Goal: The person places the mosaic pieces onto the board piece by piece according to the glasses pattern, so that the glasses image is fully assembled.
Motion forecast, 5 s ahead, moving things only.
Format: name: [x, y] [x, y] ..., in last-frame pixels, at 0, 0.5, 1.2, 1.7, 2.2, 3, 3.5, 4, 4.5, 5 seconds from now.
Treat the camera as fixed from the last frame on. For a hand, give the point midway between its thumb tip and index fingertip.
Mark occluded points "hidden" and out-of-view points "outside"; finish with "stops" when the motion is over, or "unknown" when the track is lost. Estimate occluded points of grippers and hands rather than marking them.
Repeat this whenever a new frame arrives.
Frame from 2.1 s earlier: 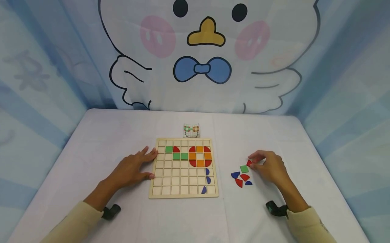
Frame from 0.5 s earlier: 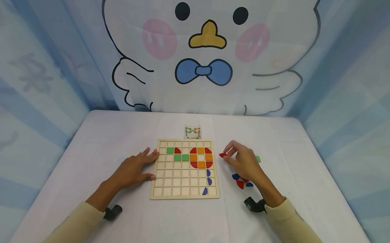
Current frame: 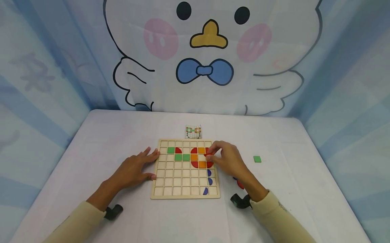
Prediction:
red quarter-circle tile: [207, 155] [191, 153] [172, 150] [164, 150] stops
right hand: [208, 155] [191, 150] [174, 149] [167, 148] [166, 148] [184, 151] [211, 155] [235, 160] [248, 165] [245, 169]

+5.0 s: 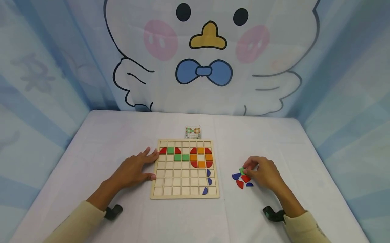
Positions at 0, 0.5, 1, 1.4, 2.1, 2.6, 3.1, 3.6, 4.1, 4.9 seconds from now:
green square tile: [243, 171] [241, 172] [221, 163] [202, 163] [174, 158] [163, 157] stops
blue semicircle tile: [238, 175] [236, 173] [230, 171] stops
right hand: [244, 169] [241, 169] [224, 162] [205, 161] [178, 156] [166, 155] [166, 155] [180, 156] [214, 156] [244, 172]

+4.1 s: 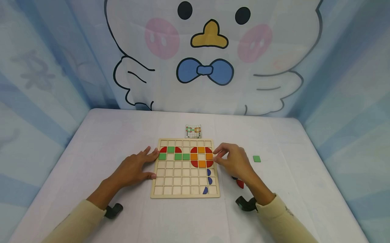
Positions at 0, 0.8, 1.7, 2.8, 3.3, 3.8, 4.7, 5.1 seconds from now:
red quarter-circle tile: [245, 178] [245, 178] [242, 176] [212, 163] [191, 165] [172, 164] [162, 162] [162, 164]
right hand: [214, 156] [244, 172] [240, 174] [212, 164] [192, 164] [174, 162] [164, 161] [165, 161]

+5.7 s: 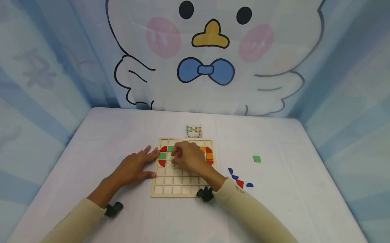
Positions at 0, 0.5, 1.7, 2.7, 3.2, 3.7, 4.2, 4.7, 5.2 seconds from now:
green square tile: [257, 159] [257, 159] [256, 159] [208, 160] [184, 162] [171, 162] stops
right hand: [174, 159] [200, 159] [256, 158] [210, 158] [187, 160] [174, 159] [173, 161] [186, 158] [213, 156]

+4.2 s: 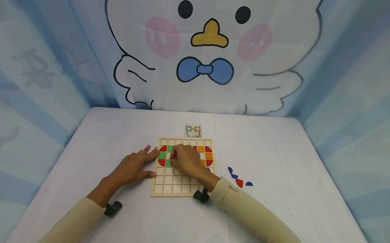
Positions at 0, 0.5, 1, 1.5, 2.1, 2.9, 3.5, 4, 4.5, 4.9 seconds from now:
red quarter-circle tile: [239, 183] [239, 183] [239, 183] [239, 183] [239, 182] [234, 179] [220, 172] [208, 165] [193, 165] [181, 163]
right hand: [173, 160] [185, 157] [213, 156] [234, 162] [238, 178] [232, 178] [221, 171] [209, 164] [193, 164] [182, 162]

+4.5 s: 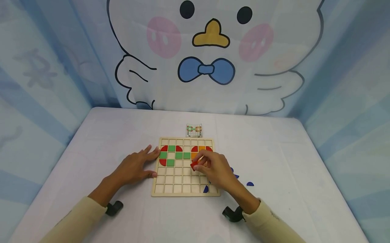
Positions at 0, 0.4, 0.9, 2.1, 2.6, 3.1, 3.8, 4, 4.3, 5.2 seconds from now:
red quarter-circle tile: [194, 165] [182, 163] [180, 162] stops
blue semicircle tile: [232, 170] [232, 170] [232, 170] [232, 170] [232, 170] [221, 169] [204, 166] [197, 165] [187, 165] [164, 170]
right hand: [194, 164] [183, 162] [180, 160] [204, 156] [230, 163] [227, 168] [205, 167] [199, 166] [188, 165] [165, 168]

